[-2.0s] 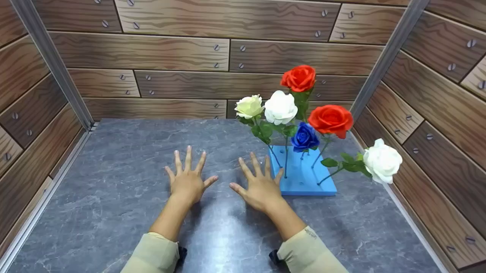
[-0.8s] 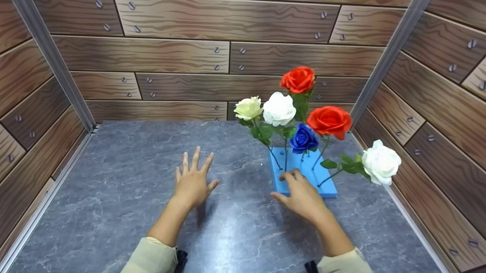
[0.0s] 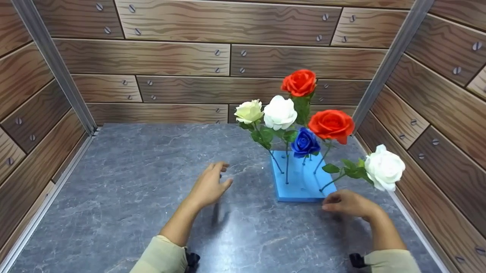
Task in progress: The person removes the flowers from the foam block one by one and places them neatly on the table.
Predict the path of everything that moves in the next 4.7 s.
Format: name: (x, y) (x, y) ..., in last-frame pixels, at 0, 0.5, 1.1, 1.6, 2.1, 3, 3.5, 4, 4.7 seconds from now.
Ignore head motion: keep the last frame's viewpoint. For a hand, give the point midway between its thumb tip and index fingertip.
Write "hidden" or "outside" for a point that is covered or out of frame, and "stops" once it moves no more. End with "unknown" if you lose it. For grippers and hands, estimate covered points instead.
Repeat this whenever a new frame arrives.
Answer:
pale yellow rose: (250, 112) (250, 112) (250, 112) (250, 112) (250, 112) (247, 111) (236, 98) (241, 92) (248, 100)
left hand: (239, 175) (254, 171) (268, 169) (273, 164) (275, 160) (280, 156) (273, 148) (266, 147) (259, 155)
right hand: (327, 209) (336, 192) (332, 187) (328, 188) stops

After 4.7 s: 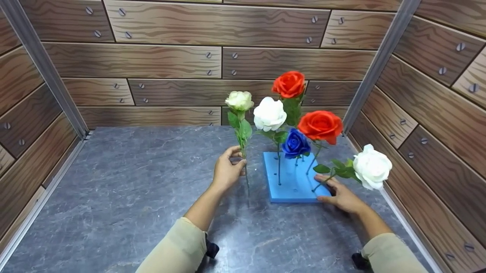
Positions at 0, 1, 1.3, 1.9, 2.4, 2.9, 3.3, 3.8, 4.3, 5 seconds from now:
pale yellow rose: (239, 102) (244, 128) (248, 138) (245, 146) stops
left hand: (251, 157) (256, 175) (258, 182) (258, 187) (260, 187) (258, 183) (265, 174) (281, 174) (287, 176) (289, 175)

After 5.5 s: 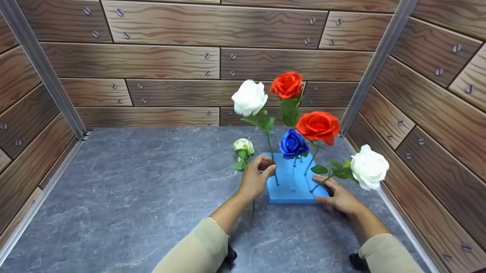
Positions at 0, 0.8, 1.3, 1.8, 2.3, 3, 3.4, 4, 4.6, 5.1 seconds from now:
white rose: (250, 99) (244, 86) (241, 93) (233, 104) (225, 129) (222, 141) stops
left hand: (282, 168) (266, 167) (257, 171) (248, 179) (238, 190) (237, 197) (237, 199) (235, 200) (248, 178) (278, 183)

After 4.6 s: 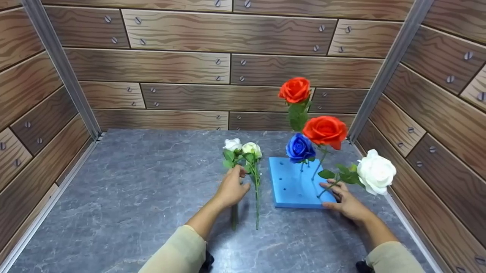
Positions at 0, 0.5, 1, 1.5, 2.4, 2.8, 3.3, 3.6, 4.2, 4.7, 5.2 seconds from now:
white rose: (375, 172) (375, 172) (375, 172) (375, 172) (369, 177) (367, 185) (358, 179) (371, 192) (345, 141) (327, 130) (310, 117)
left hand: (255, 182) (284, 187) (307, 188) (326, 190) (333, 191) (334, 192) (334, 191) (342, 188) (331, 181) (323, 180) (311, 179)

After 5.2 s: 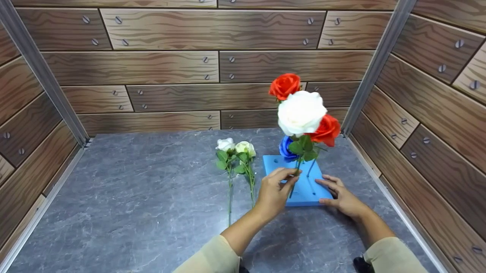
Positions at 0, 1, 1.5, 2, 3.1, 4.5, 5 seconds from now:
white rose: (301, 114) (237, 94) (219, 93) (200, 103) (201, 131) (206, 147) (204, 147)
left hand: (306, 177) (260, 172) (235, 173) (217, 180) (215, 197) (220, 203) (218, 201)

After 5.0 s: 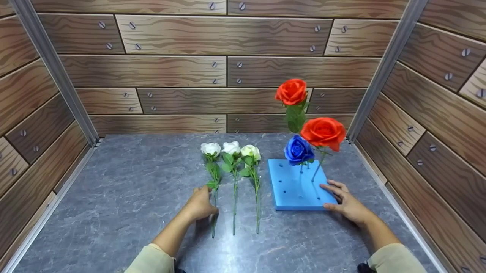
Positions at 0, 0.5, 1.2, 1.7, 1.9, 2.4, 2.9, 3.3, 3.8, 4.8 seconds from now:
left hand: (223, 203) (238, 190) (275, 181) (296, 179) (300, 180) (303, 176) (306, 170) (307, 172) (307, 171) (307, 166)

